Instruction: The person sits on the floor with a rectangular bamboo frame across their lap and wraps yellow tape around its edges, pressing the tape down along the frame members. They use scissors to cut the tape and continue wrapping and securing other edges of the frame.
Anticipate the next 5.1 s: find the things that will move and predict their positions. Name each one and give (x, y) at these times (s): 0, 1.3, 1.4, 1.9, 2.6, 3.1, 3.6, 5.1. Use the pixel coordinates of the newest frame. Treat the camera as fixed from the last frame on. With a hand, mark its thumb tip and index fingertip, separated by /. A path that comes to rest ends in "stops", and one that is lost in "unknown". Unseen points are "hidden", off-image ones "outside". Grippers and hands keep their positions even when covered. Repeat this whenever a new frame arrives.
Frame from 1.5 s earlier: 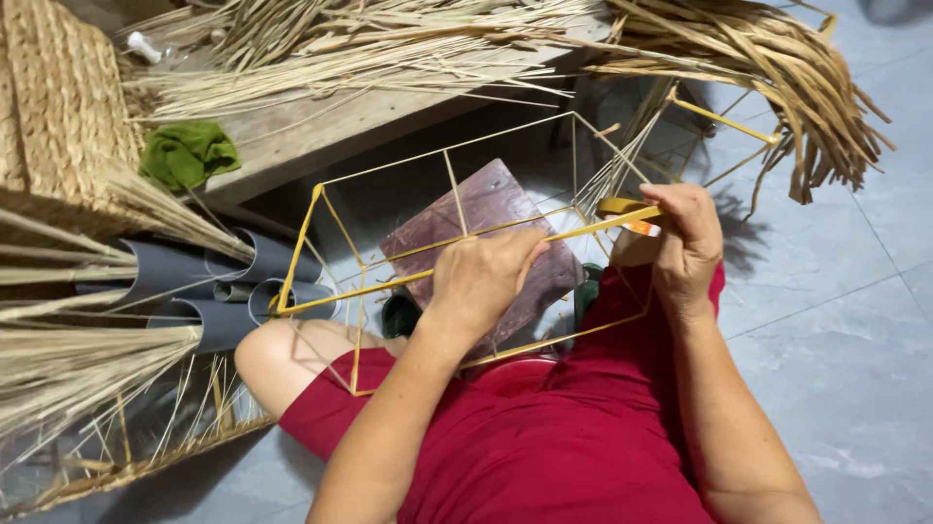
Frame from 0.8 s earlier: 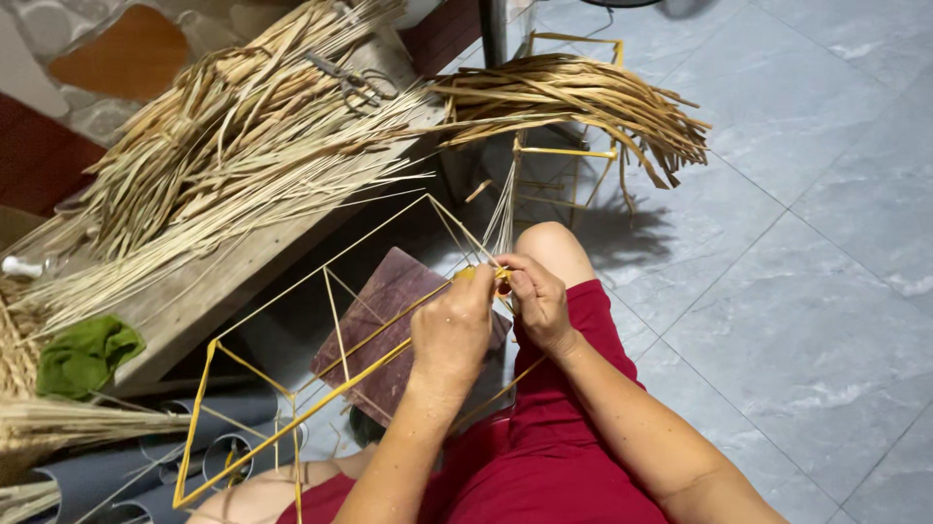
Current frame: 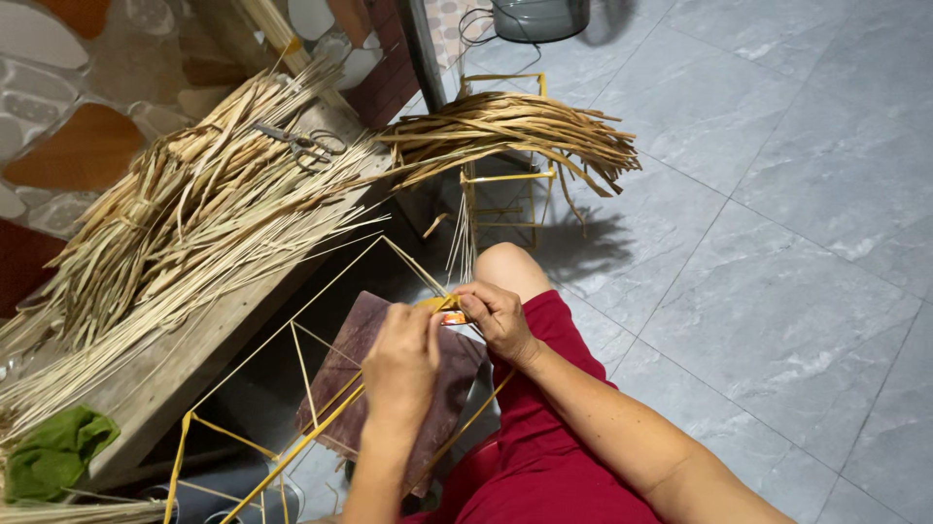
rectangular box frame with yellow-taped edges: (343, 400) (344, 410) (344, 416) (349, 422) (343, 423) (354, 483) outside (383, 511)
roll of yellow tape: (445, 310) (448, 315) (447, 316) (447, 319) (469, 331) (459, 384) outside (583, 365)
left hand: (439, 315)/(429, 314) (290, 469)/(270, 487) (291, 471)/(270, 499) (242, 461)/(240, 472) (462, 313)/(446, 319) (432, 443)/(418, 449) outside outside
right hand: (465, 296)/(455, 295) (466, 297)/(457, 302) (466, 295)/(456, 299) (464, 294)/(455, 299) (467, 293)/(459, 307) (512, 399)/(499, 352) outside/(450, 507) (606, 411)/(595, 369)

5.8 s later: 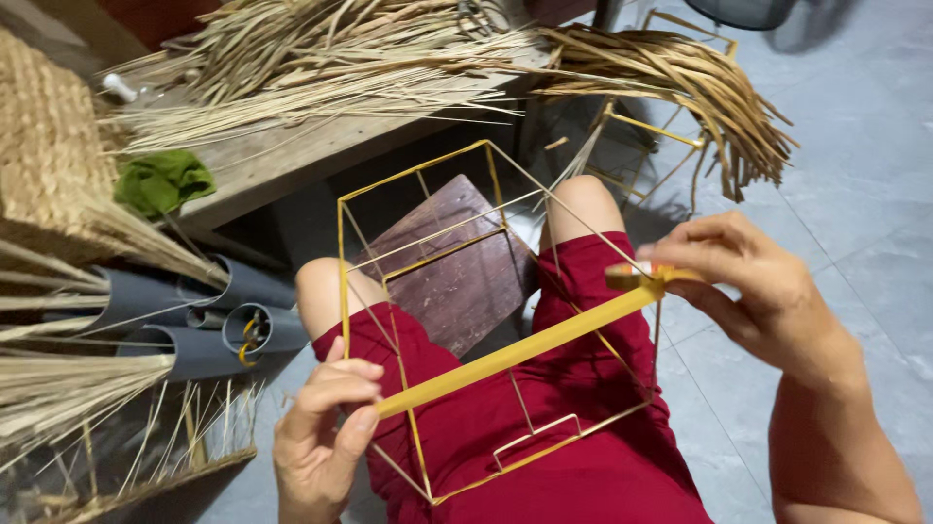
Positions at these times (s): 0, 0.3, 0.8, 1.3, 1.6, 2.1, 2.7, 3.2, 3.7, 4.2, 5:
rectangular box frame with yellow-taped edges: (488, 317) (487, 321) (482, 326) (470, 330) (475, 336) (464, 355) (507, 318) (510, 304) (425, 351) (440, 300) (431, 266)
roll of yellow tape: (656, 275) (619, 319) hidden hidden hidden hidden hidden hidden (601, 343) (495, 306) (313, 335)
left hand: (372, 410)/(370, 393) (394, 415)/(392, 395) (433, 377)/(422, 378) (488, 374)/(479, 360) (494, 382)/(473, 377) (462, 397)/(426, 404) (621, 335)/(601, 317) (639, 296)/(635, 285) (560, 435)/(567, 420) (422, 393)/(399, 372) (301, 345)/(298, 329)
right hand: (669, 290)/(653, 256) (650, 321)/(636, 294) (574, 329)/(554, 308) (543, 348)/(526, 330) (544, 348)/(532, 329) (558, 353)/(529, 310) (670, 270)/(642, 244) (632, 269)/(630, 257) (553, 306)/(541, 239) (529, 246)/(545, 231) (365, 331)/(340, 309)

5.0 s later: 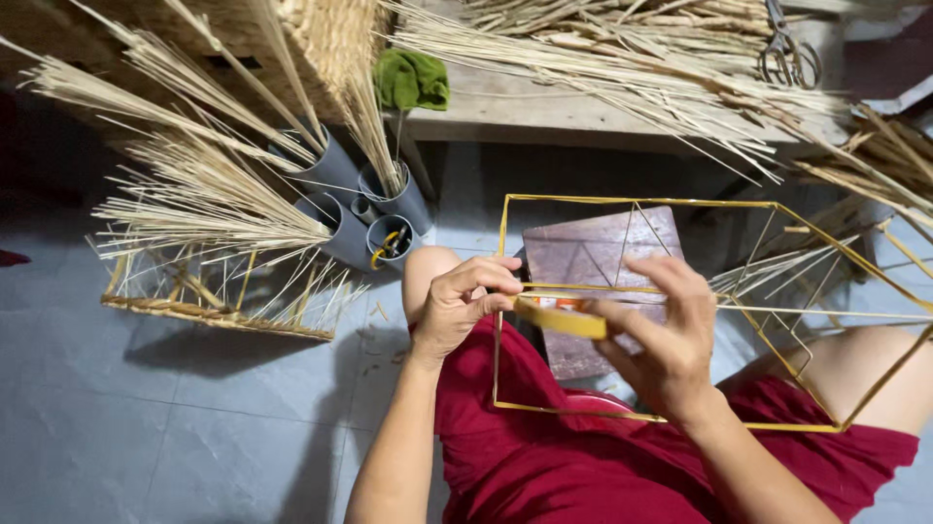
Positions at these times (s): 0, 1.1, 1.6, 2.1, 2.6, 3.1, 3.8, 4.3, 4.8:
rectangular box frame with yellow-taped edges: (692, 309) (685, 305) (686, 301) (680, 298) (698, 295) (708, 303) (686, 298) (705, 288) (668, 276)
roll of yellow tape: (566, 316) outside outside outside (917, 302) (877, 301) (877, 301) (928, 301) (836, 289)
left hand: (512, 306)/(514, 289) (482, 291)/(485, 286) (486, 288)/(487, 283) (491, 287)/(492, 281) (503, 285)/(512, 283) (579, 295)/(571, 288) (667, 296)/(657, 290) (771, 295)/(797, 265) (890, 303)/(876, 294)
right hand: (595, 333)/(600, 305) outside outside outside (830, 302)/(815, 270) (641, 304)/(630, 293) (690, 299)/(689, 280) outside (896, 319)/(889, 296)

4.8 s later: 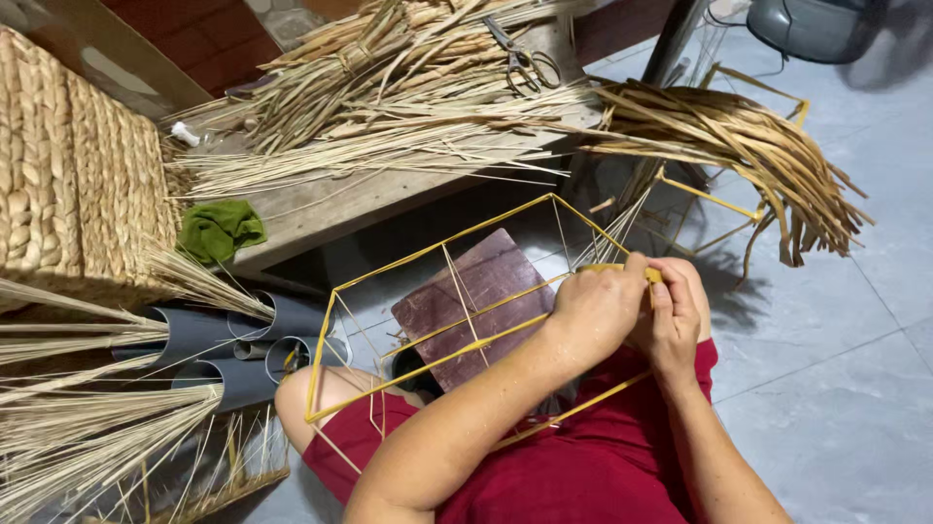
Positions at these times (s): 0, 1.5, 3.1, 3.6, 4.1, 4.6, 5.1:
rectangular box frame with yellow-taped edges: (481, 327) (483, 354) hidden (486, 295) (493, 315) stops
roll of yellow tape: (612, 275) (615, 302) hidden (622, 279) (622, 279) (622, 279) (681, 233)
metal scissors: (522, 58) (522, 58) (515, 49) (599, 75) (729, 338) (690, 369) (686, 368)
left hand: (636, 283)/(627, 277) (421, 382)/(405, 387) unknown
right hand: (657, 284)/(648, 265) (657, 298)/(638, 288) (521, 48)/(517, 6) (600, 70)/(589, 45) (730, 339)/(708, 299) (703, 396)/(691, 349) (695, 394)/(686, 348)

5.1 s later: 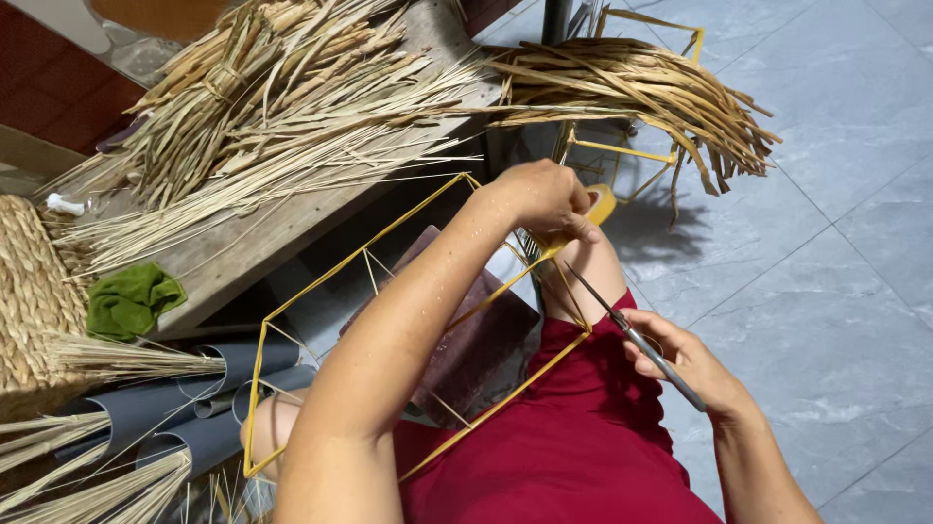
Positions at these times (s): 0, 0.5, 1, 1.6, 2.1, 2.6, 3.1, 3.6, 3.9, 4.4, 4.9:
rectangular box frame with yellow-taped edges: (423, 335) (422, 340) (417, 340) (417, 340) (416, 345) (314, 293) (331, 327) (375, 268) (356, 281) (376, 326) (394, 381)
roll of yellow tape: (586, 213) (628, 223) (623, 193) (379, 180) (234, 319) (31, 372) outside (105, 207) (107, 321) (179, 473) (175, 518)
metal scissors: (630, 329) (607, 308) (596, 297) (544, 238) (539, 248) (336, 445) (381, 487) (644, 419) (587, 413) (418, 496) outside
left hand: (595, 247)/(568, 228) (581, 256)/(589, 230) (580, 226)/(594, 198) (386, 247)/(378, 214) (265, 365)/(245, 338) (130, 364)/(92, 346) (105, 282)/(69, 267) (177, 258)/(155, 249) (202, 360)/(167, 349) (281, 497)/(244, 492) (272, 522)/(245, 517)
right hand: (632, 364)/(621, 316) (603, 335)/(599, 286) (596, 325)/(596, 284) (545, 249)/(561, 205) (524, 255)/(531, 211) (418, 352)/(347, 335) (467, 357)/(398, 368) (577, 326)/(601, 282) (546, 383)/(552, 312) (465, 404)/(439, 374) (517, 457)/(490, 480)

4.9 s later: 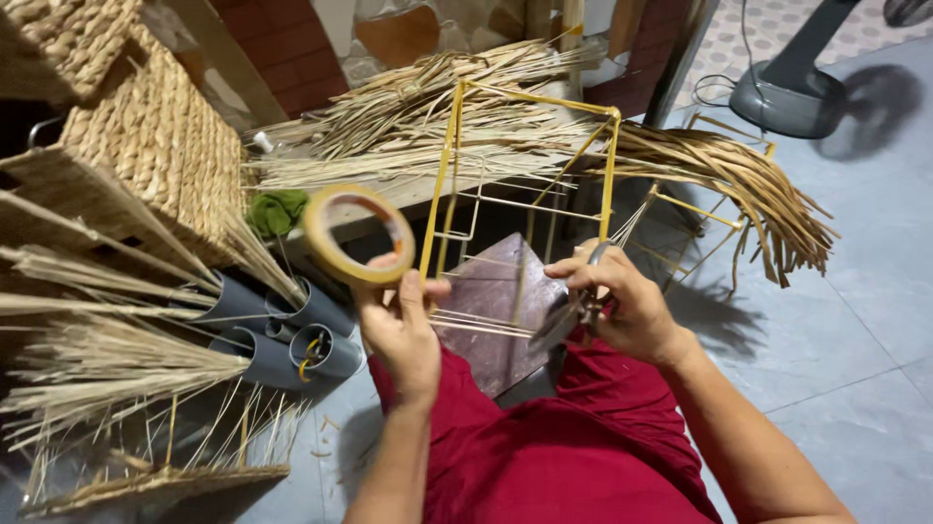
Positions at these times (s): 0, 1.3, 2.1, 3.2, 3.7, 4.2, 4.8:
rectangular box frame with yellow-taped edges: (518, 218) (517, 287) (525, 276) (522, 275) (520, 273) (522, 275) (533, 280)
roll of yellow tape: (359, 236) (584, 331) (568, 307) (649, 290) (631, 292) (623, 294) (639, 299)
metal scissors: (576, 306) (688, 277) (683, 295) (736, 273) (720, 274) (718, 274) (726, 285)
left hand: (407, 276)/(391, 265) (494, 370)/(511, 330) (473, 285)/(476, 272) (488, 294)/(483, 282) (525, 299)/(549, 259) (550, 299)/(567, 269) (587, 299)/(599, 290)
right hand: (588, 309)/(578, 281) (627, 330)/(618, 275) (634, 326)/(626, 283) (694, 302)/(684, 265) (674, 307)/(668, 274) (667, 304)/(664, 271) (676, 303)/(677, 275)

